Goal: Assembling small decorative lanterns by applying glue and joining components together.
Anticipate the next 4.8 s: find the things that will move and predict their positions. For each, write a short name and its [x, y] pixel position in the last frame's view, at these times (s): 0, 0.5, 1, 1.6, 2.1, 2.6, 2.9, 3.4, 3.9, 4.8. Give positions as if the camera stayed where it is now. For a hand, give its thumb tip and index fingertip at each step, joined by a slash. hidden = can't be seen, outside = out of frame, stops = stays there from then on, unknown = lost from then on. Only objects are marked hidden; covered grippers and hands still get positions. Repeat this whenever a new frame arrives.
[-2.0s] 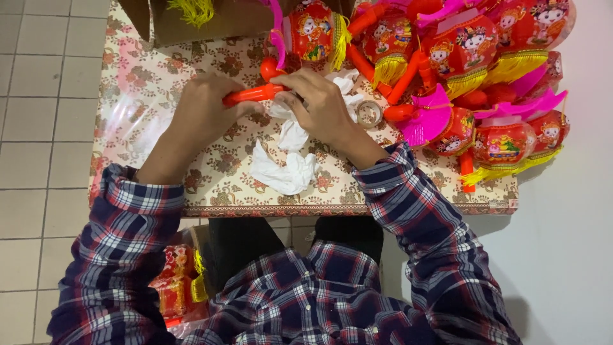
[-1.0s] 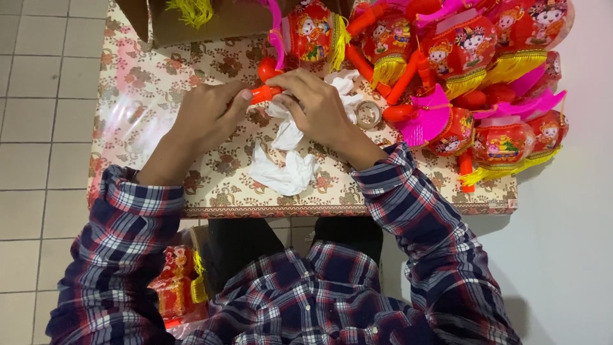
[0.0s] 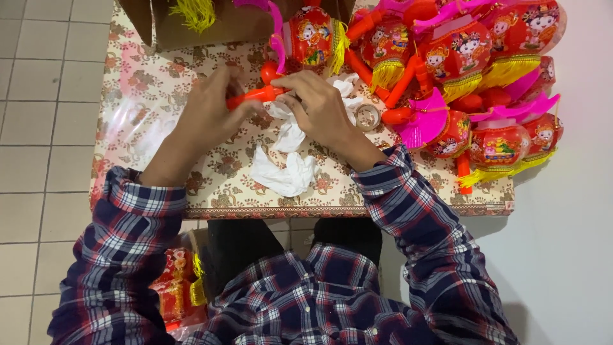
red lantern with pink roof and yellow fringe: [311, 38] [311, 38] [311, 38] [311, 38] [281, 58] [252, 72] [234, 51] [240, 58] [273, 96] [270, 107]
red plastic lantern handle: [249, 97] [251, 97] [251, 97] [252, 88] [221, 66] [187, 42] [166, 37] [174, 38] [249, 94] [258, 121]
crumpled white tissues: [285, 156] [285, 156] [285, 156] [285, 156] [285, 156] [285, 156] [282, 159] [271, 178] [303, 93] [288, 98]
left hand: [261, 106]/[243, 93] [255, 107]/[244, 92] [263, 105]/[250, 91] [256, 86]/[246, 75] [238, 80]/[236, 71] [253, 80]/[194, 38] [234, 63]/[158, 34] [238, 63]/[187, 38] [284, 138]/[256, 83] [270, 124]/[258, 107]
right hand: [277, 96]/[273, 82] [276, 98]/[273, 87] [275, 99]/[272, 85] [282, 85]/[281, 65] [277, 88]/[300, 37] [269, 100]/[279, 54] [278, 157]/[276, 93] [279, 198]/[248, 165] [302, 110]/[296, 73] [275, 102]/[270, 79]

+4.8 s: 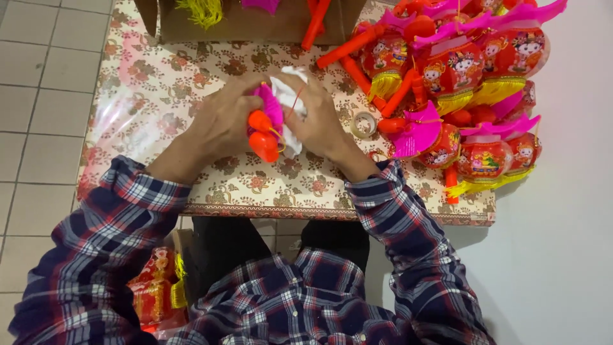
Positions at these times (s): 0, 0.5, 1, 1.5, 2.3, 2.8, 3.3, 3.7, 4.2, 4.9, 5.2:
red lantern with pink roof and yellow fringe: [273, 108] [280, 131] [272, 107] [275, 90] [276, 81] [277, 87] [285, 113] [265, 59] [242, 37] [311, 60] [326, 52]
red plastic lantern handle: [259, 122] [266, 160] [252, 117] [209, 57] [250, 130] [250, 133] [243, 82] [210, 73] [161, 42] [202, 53] [225, 66]
crumpled white tissues: [290, 101] [300, 117] [294, 103] [303, 95] [295, 98] [326, 96] [322, 78] [342, 68] [269, 110] [284, 126] [284, 126]
left hand: [270, 125]/[261, 107] [280, 133]/[274, 131] [283, 125]/[266, 97] [269, 105]/[231, 53] [250, 78]/[271, 94] [232, 72]/[278, 82] [255, 85]/[269, 81] [218, 59]/[237, 59] [213, 69]/[212, 47] [243, 80]/[213, 43] [235, 63]/[241, 48]
right hand: [279, 103]/[275, 81] [285, 108]/[278, 91] [287, 103]/[282, 75] [291, 123]/[290, 80] [275, 109]/[298, 77] [336, 114]/[324, 90] [326, 73]/[295, 69] [340, 65]/[344, 59] [261, 115]/[296, 46] [298, 89]/[338, 42] [312, 69]/[355, 43]

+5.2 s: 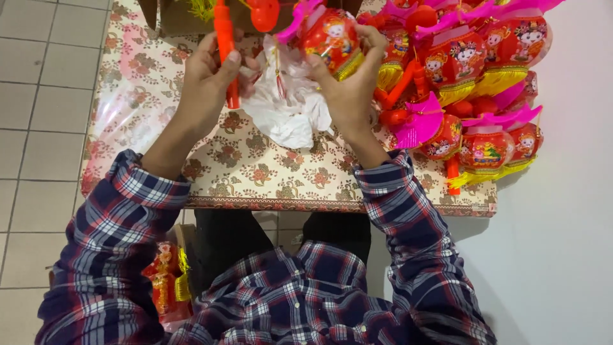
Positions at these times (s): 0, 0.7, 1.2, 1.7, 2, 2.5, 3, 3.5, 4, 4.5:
red lantern with pink roof and yellow fringe: [329, 41] [329, 41] [340, 43] [325, 46] [325, 56] [339, 64] stops
red plastic lantern handle: [227, 56] [223, 44] [223, 46] [242, 57] [260, 85] [262, 90] [265, 92] [265, 86] [264, 90] [264, 92]
small red handle cap: [221, 12] [224, 13] [228, 21] [270, 60] [288, 77] [289, 87] stops
left hand: [237, 52]/[243, 38] [233, 50]/[241, 39] [226, 56]/[230, 87] [251, 68]/[251, 62] [272, 95]/[262, 73] [276, 94]/[265, 80] [266, 99]/[259, 84] [273, 92]/[257, 78] [277, 99]/[257, 81] [280, 106]/[258, 84]
right hand: [315, 59]/[358, 31] [307, 60]/[356, 31] [345, 66]/[376, 41] [305, 64]/[351, 35] [308, 67]/[331, 32] [282, 95]/[288, 81] [280, 97]/[285, 80] [282, 90]/[288, 76] [282, 91]/[285, 76] [280, 93]/[283, 77]

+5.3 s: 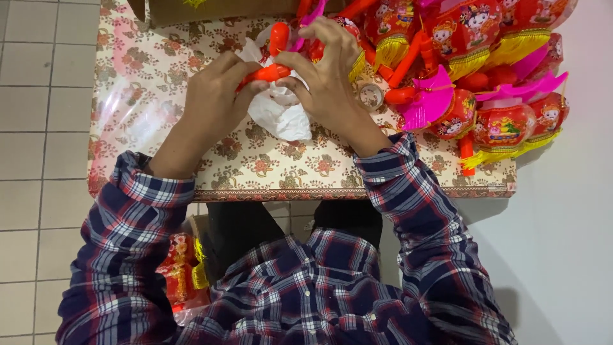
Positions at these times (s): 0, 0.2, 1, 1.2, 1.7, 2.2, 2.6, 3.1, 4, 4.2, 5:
red plastic lantern handle: [257, 76] [263, 77] [247, 63] [249, 70] [256, 78] [247, 78] [283, 91] [321, 84] [341, 74] [348, 72] [268, 28]
small red handle cap: [282, 70] [281, 71] [282, 64] [290, 84] [276, 91] stops
blue and white battery: hidden hidden [255, 57] [262, 62] [282, 66] [375, 97] [371, 100] [365, 97] stops
left hand: [267, 81]/[258, 66] [261, 82]/[262, 73] [254, 72]/[251, 59] [256, 76]/[257, 60] [265, 86]/[268, 66] [260, 81]/[260, 67] [288, 94]/[292, 75] [316, 83]/[337, 92] [352, 66]/[363, 75] [353, 65]/[367, 76] [289, 27]/outside
right hand: [276, 77]/[278, 60] [273, 80]/[273, 60] [281, 76]/[278, 52] [272, 86]/[269, 63] [298, 66]/[298, 55] [363, 95]/[378, 87] [361, 103]/[365, 84] [344, 106]/[333, 91] [364, 96]/[362, 75] [364, 97]/[362, 82] [365, 111]/[384, 103]

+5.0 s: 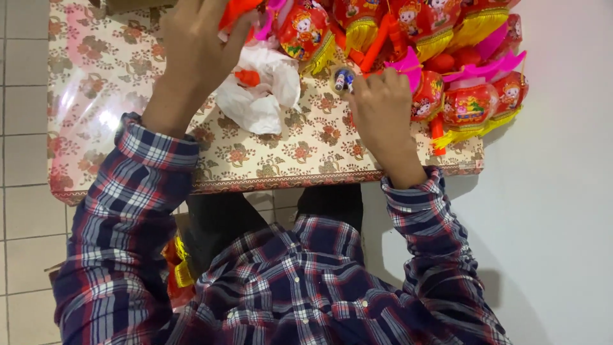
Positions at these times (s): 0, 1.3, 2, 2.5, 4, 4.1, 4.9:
red plastic lantern handle: [238, 10] [235, 20] [243, 46] [241, 42] [265, 50] [264, 52] [276, 49]
small red handle cap: [247, 78] [247, 78] [252, 82] [298, 25] [299, 29] stops
left hand: [259, 8]/outside [244, 26]/outside [250, 47]/[255, 32] [241, 44]/[251, 31] [273, 53]/[272, 45] [279, 60]/[267, 44] [270, 50]/[276, 63]
right hand: [342, 95]/[360, 87] [270, 50]/[279, 51] [248, 93]/[252, 68] [300, 24]/[296, 15] [302, 32]/[300, 22] [302, 32]/[301, 24] [299, 38]/[298, 27]

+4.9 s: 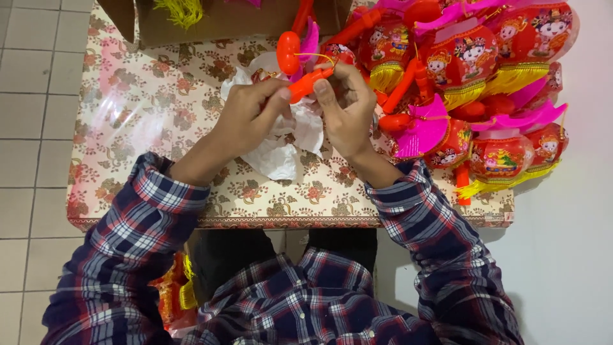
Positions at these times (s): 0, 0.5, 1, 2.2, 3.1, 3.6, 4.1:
red lantern with pink roof and yellow fringe: [335, 59] [335, 59] [335, 59] [328, 72] [258, 49] [258, 57] [296, 87]
red plastic lantern handle: [295, 91] [292, 93] [294, 95] [236, 46] [194, 37] [200, 41] [254, 77]
small red handle cap: [319, 76] [318, 77] [313, 83] [237, 18] [164, 7] [177, 5] [235, 40]
crumpled white tissues: [283, 136] [283, 136] [283, 136] [283, 136] [273, 138] [293, 115] [338, 94]
left hand: [288, 93]/[294, 102] [292, 97]/[295, 95] [289, 95]/[297, 106] [242, 55]/[247, 41] [237, 57]/[203, 15] [238, 60]/[190, 10] [300, 101]/[267, 48]
right hand: [318, 84]/[318, 70] [319, 83]/[315, 67] [316, 90]/[309, 71] [305, 90]/[326, 41] [304, 98]/[310, 54] [295, 113]/[289, 80] [332, 92]/[344, 71]

